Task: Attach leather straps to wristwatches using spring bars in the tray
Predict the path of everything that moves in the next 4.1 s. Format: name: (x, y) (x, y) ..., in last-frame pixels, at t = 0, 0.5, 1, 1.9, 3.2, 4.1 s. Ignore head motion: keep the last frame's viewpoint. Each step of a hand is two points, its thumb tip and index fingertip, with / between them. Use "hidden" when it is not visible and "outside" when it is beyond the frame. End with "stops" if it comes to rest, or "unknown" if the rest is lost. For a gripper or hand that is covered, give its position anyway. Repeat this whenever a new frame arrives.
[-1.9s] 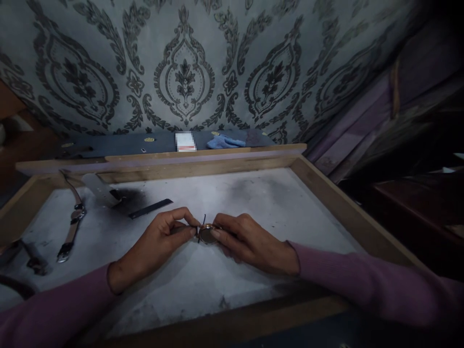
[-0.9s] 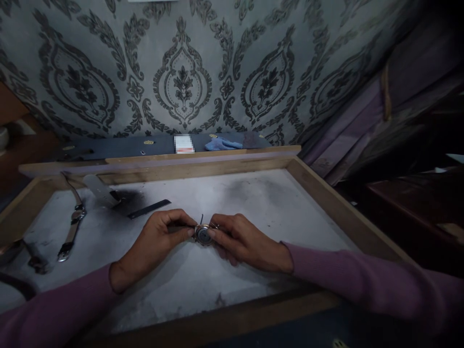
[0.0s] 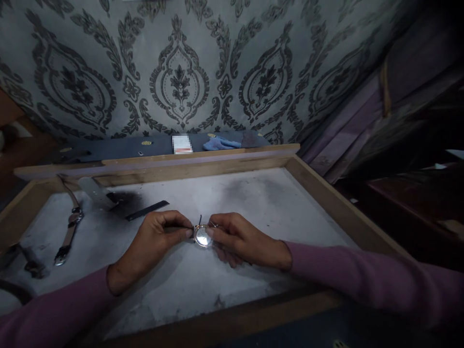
left hand: (194, 232)/(194, 233) (194, 233)/(195, 236) (195, 232)/(196, 235) (194, 230)/(196, 236) (193, 241)/(193, 240) (194, 242)/(195, 242)
right hand: (201, 232)/(212, 244) (200, 234)/(212, 245) (202, 233)/(212, 244) (204, 234)/(210, 243) (200, 238)/(214, 250) (216, 225)/(206, 226)

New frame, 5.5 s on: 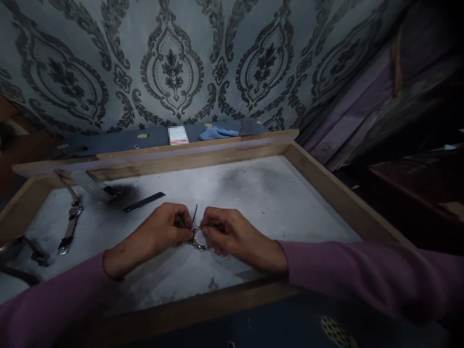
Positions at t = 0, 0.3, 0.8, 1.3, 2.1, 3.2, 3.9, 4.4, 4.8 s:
left hand: (193, 236)/(190, 232) (194, 236)/(189, 235) (194, 236)/(189, 237) (192, 236)/(189, 237) (183, 247)/(187, 245) (189, 245)/(186, 245) stops
right hand: (204, 232)/(206, 237) (204, 234)/(205, 240) (202, 232)/(202, 240) (202, 235)/(202, 243) (204, 234)/(199, 242) (204, 232)/(202, 241) (204, 234)/(200, 242) stops

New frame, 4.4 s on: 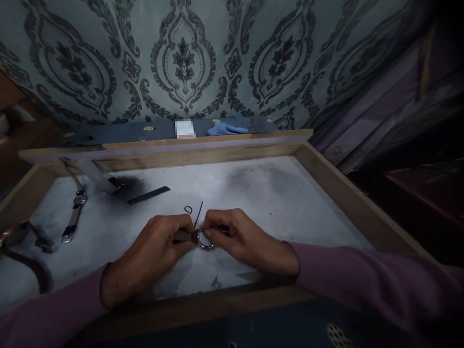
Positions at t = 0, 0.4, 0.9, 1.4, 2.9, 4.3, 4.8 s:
small silver pin tool: (202, 230) (201, 229) (201, 231) (200, 229) (200, 231) (224, 207) (225, 207)
left hand: (193, 243)/(195, 245) (192, 243)/(193, 244) (194, 243)/(194, 244) (193, 243)/(193, 246) (194, 242)/(194, 244) (194, 241)/(198, 238) (202, 240)/(201, 237)
right hand: (206, 233)/(201, 242) (205, 231)/(203, 240) (206, 234)/(201, 243) (206, 232)/(205, 240) (208, 234)/(205, 243) (216, 207)/(207, 205) (209, 256)/(206, 235)

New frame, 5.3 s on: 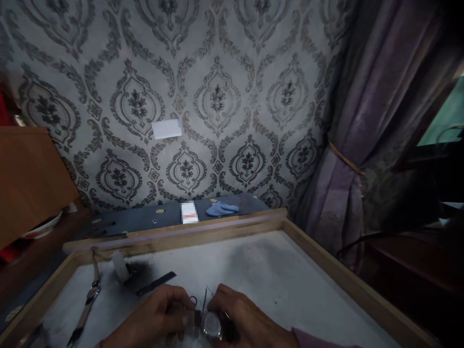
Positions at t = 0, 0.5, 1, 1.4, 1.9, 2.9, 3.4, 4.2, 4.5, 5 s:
silver wristwatch with one strap half: (212, 326) (210, 320) (215, 308) stops
brown leather strap half: (188, 316) (182, 306) (176, 295) (179, 306) (171, 304) (155, 301) stops
thin metal spring bar: hidden hidden outside outside outside (203, 313) (202, 314) (197, 316) (197, 313) (200, 309)
left hand: (195, 320)/(191, 319) (184, 307)/(178, 309) (180, 299)/(173, 306) (181, 308)/(176, 316) (190, 314)/(191, 325) (207, 318)/(196, 332) (209, 316)/(201, 327) (197, 307)/(194, 315) (197, 308)/(195, 314) (199, 304)/(196, 328)
right hand: (218, 345)/(210, 327) (216, 318)/(224, 325) (219, 302)/(228, 312) (224, 304)/(226, 305) (233, 281)/(222, 282) (210, 309)/(204, 312) (202, 315)/(204, 318) (198, 324)/(202, 326) (198, 313)/(200, 323) (200, 311)/(202, 319)

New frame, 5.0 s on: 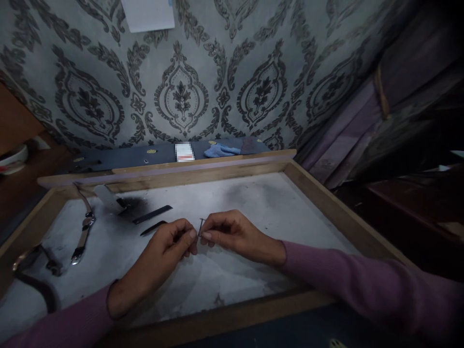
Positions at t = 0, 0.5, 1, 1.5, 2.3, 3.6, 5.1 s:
brown leather strap half: (153, 228) (153, 228) (153, 228) (175, 226) (188, 238) (190, 237) (191, 246)
thin metal spring bar: (200, 235) (200, 236) (200, 235) (201, 216) (201, 226) (205, 234) (203, 243)
left hand: (199, 231)/(195, 247) (206, 241)/(199, 248) (206, 239)/(199, 247) (172, 216)/(172, 218) (197, 243)/(197, 245) (201, 241)/(202, 248) (198, 255)/(200, 261)
right hand: (200, 237)/(202, 242) (200, 238)/(201, 242) (199, 235)/(202, 238) (199, 214)/(206, 219) (199, 221)/(204, 227) (204, 230)/(208, 236) (204, 243)/(203, 250)

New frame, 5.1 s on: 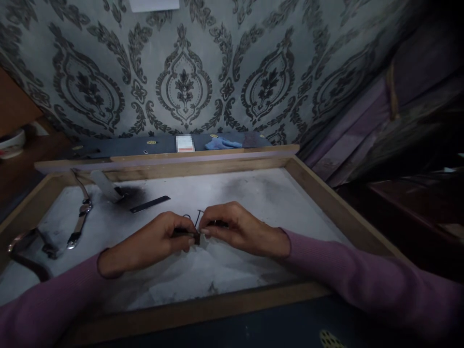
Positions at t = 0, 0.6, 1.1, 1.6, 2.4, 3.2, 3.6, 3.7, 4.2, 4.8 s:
brown leather strap half: (188, 235) (189, 234) (189, 232) (190, 233) (191, 233) (193, 238) (192, 234) (191, 234) (191, 230) (190, 225)
thin metal spring bar: (200, 232) (200, 230) hidden hidden hidden (204, 230) (201, 224) (201, 224) (201, 218) hidden
left hand: (195, 244)/(197, 249) (198, 238)/(197, 244) (205, 251)/(205, 240) (205, 245)/(207, 244) (207, 244)/(209, 244) (207, 247)/(206, 248) (204, 243)/(204, 239) (203, 243)/(203, 240) (201, 237)/(197, 238) (201, 231)/(197, 233)
right hand: (201, 232)/(200, 240) (200, 233)/(202, 238) (199, 225)/(203, 229) (200, 227)/(204, 230) (202, 225)/(205, 229) (204, 230)/(207, 234) (201, 223)/(204, 228) (201, 224)/(204, 229) (203, 218)/(200, 219) (206, 225)/(191, 225)

